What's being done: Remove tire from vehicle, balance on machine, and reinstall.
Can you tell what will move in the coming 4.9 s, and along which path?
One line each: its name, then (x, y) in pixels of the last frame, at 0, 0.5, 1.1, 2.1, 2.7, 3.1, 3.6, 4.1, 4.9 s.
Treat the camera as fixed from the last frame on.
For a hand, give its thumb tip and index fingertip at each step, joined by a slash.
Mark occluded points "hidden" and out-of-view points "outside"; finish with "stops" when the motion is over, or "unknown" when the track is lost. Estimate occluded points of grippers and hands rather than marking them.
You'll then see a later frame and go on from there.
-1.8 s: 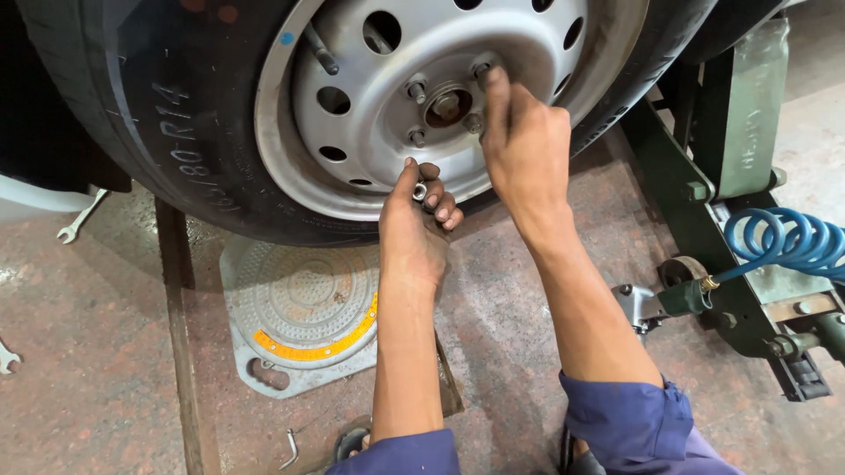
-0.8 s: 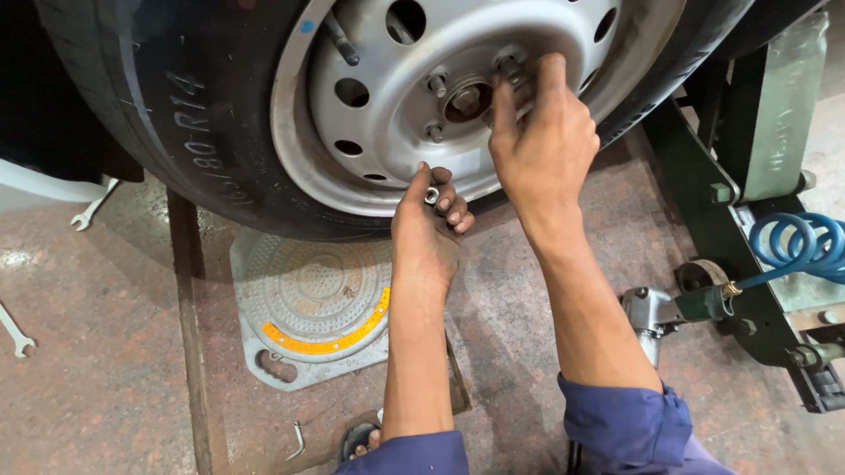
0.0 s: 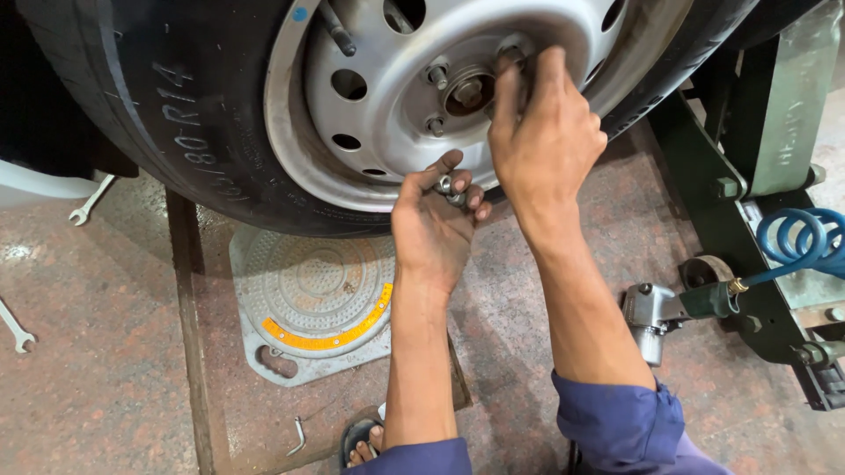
steel lug nut: (445, 183) (450, 172) hidden (449, 166) (481, 107) (460, 90) (455, 70) (452, 74) (456, 83)
steel lug nut: (457, 198) (452, 201) hidden (441, 203) (441, 203) (433, 213) stops
left hand: (433, 168)/(458, 157) (441, 156)/(452, 169) (437, 157)/(452, 173) (433, 153)/(452, 159) (418, 151)/(454, 156) (419, 168)/(446, 172) (419, 170)/(448, 173) (415, 174)/(443, 176) (411, 176)/(438, 178)
right hand: (507, 64)/(537, 81) (507, 62)/(527, 85) (516, 57)/(536, 78) (506, 72)/(535, 75) (465, 122)/(479, 94) (455, 103)/(464, 83) (448, 71)/(464, 107) (444, 94)/(474, 79) (441, 91)/(471, 96)

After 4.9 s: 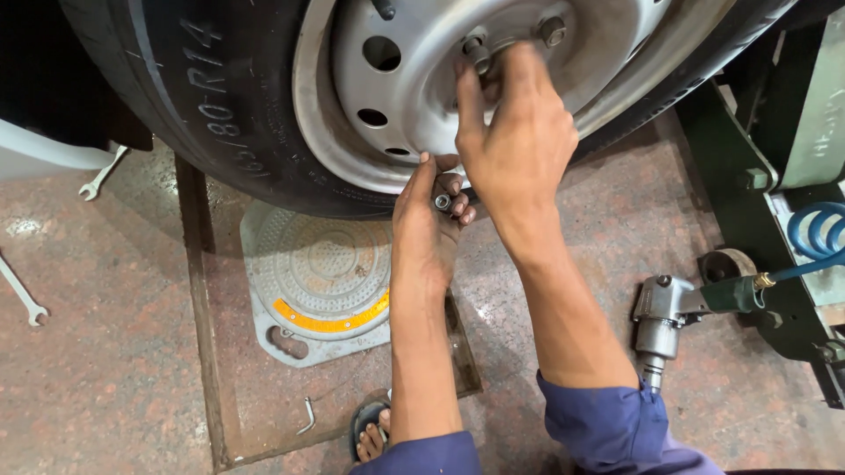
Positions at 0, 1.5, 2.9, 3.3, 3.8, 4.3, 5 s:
steel lug nut: (444, 202) (446, 206) (445, 211) (447, 210) (454, 191) (493, 133) (475, 113)
left hand: (426, 158)/(453, 161) (430, 161)/(457, 165) (430, 166)/(458, 169) (431, 167)/(458, 172) (440, 174)/(459, 148) (427, 178)/(452, 166) (428, 184)/(448, 177)
right hand: (464, 66)/(495, 72) (472, 56)/(497, 72) (463, 63)/(494, 65) (462, 65)/(501, 57) (485, 160)/(486, 139) (477, 148)/(488, 126) (464, 118)/(483, 109)

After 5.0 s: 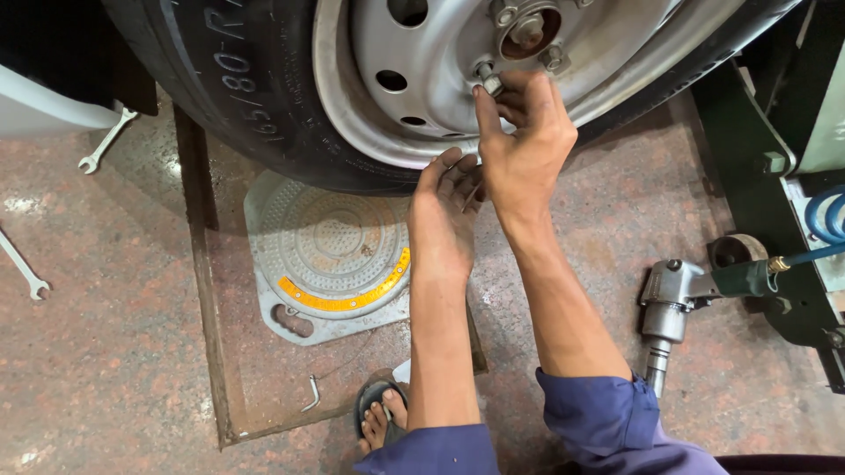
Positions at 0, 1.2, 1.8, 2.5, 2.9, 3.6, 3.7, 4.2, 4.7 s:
steel lug nut: (491, 83) (478, 73) (484, 87) (484, 77) (481, 81) (481, 76) stops
left hand: (437, 160)/(458, 153) (434, 164)/(454, 157) (434, 164)/(453, 158) (433, 168)/(451, 161) (436, 171)/(452, 162) (436, 173)/(453, 166) (435, 173)/(452, 167) (440, 177)/(458, 172) (442, 179)/(463, 171)
right hand: (480, 89)/(500, 79) (476, 69)/(490, 100) (475, 90)/(494, 91) (482, 79)/(494, 103) (477, 80)/(492, 102) (478, 76)/(493, 93) (477, 77)/(494, 93) (476, 84)/(492, 105) (476, 75)/(493, 91)

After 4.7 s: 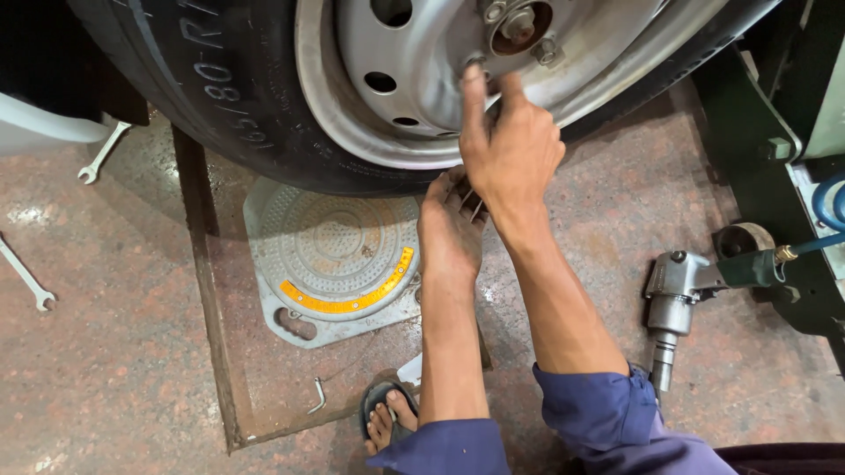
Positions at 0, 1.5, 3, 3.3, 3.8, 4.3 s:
silver pneumatic impact wrench with blue hose: (677, 278) (677, 265) (625, 293) (575, 249) (537, 213) (533, 211)
left hand: (442, 176)/(463, 168) (596, 303)/(596, 336) (598, 149)/(606, 150) (541, 116)/(548, 114) (499, 84)/(517, 90) (496, 81)/(510, 96)
right hand: (472, 70)/(490, 85) (728, 275)/(719, 262) (659, 295)/(676, 260) (609, 254)/(627, 220) (583, 227)/(602, 195) (592, 219)/(600, 186)

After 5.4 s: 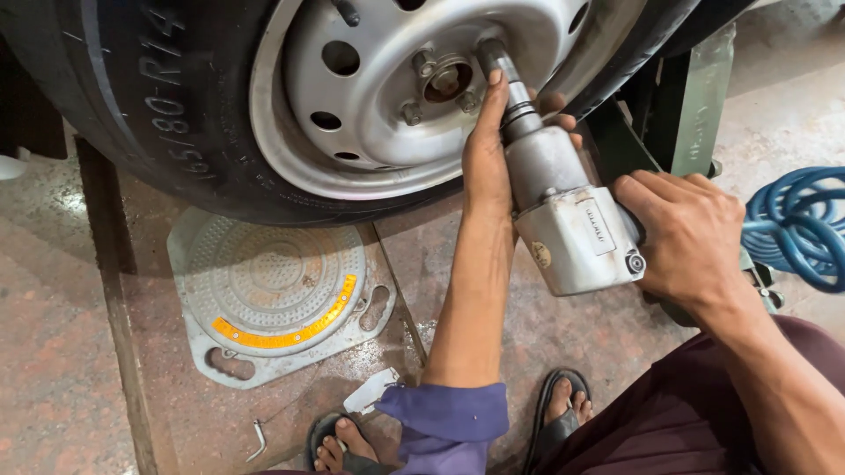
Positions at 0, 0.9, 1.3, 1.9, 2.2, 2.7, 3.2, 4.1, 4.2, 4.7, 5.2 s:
silver pneumatic impact wrench with blue hose: (573, 228) (552, 261) (492, 260) (480, 257) (500, 263) (564, 217) (568, 219) (532, 241) stops
left hand: (491, 76)/(529, 94) (456, 120)/(501, 136) (400, 134)/(443, 145) (402, 123)/(438, 144) (418, 121)/(457, 136) (478, 74)/(534, 82) (483, 67)/(527, 85) (452, 117)/(493, 128) (452, 113)/(491, 125) (454, 109)/(489, 128) (458, 107)/(488, 129)
right hand: (609, 232)/(621, 202) (581, 267)/(589, 227) (522, 264)/(527, 227) (521, 253)/(524, 230) (539, 262)/(540, 229) (588, 224)/(602, 186) (603, 208)/(618, 198) (578, 230)/(575, 218) stops

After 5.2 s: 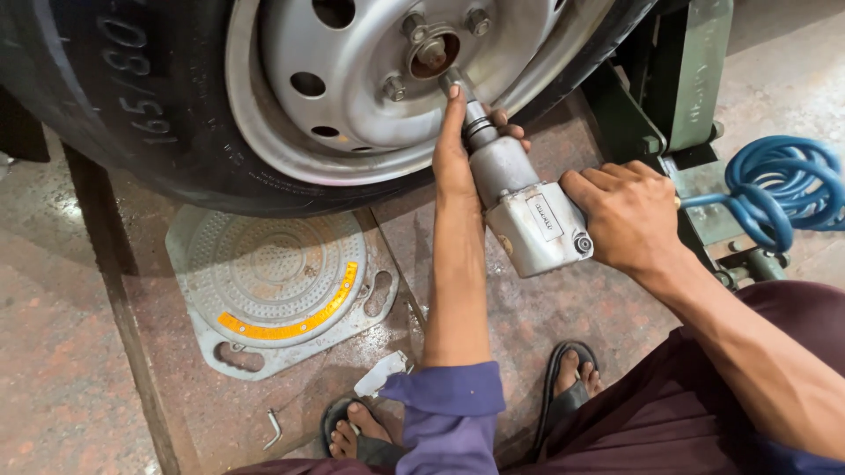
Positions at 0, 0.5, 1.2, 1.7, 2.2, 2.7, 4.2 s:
silver pneumatic impact wrench with blue hose: (533, 222) (533, 223) (524, 192) (522, 202) (522, 202) (537, 211) (540, 231)
left hand: (449, 89)/(482, 111) (452, 90)/(486, 114) (412, 38)/(458, 55) (409, 38)/(461, 55) (408, 32)/(452, 58) (425, 40)/(472, 59) (442, 115)/(485, 116)
right hand: (579, 206)/(576, 195) (581, 210)/(575, 194) (558, 194)/(572, 172) (564, 190)/(573, 172) (560, 191)/(574, 174) (581, 205)/(587, 174) (568, 226)/(573, 204)

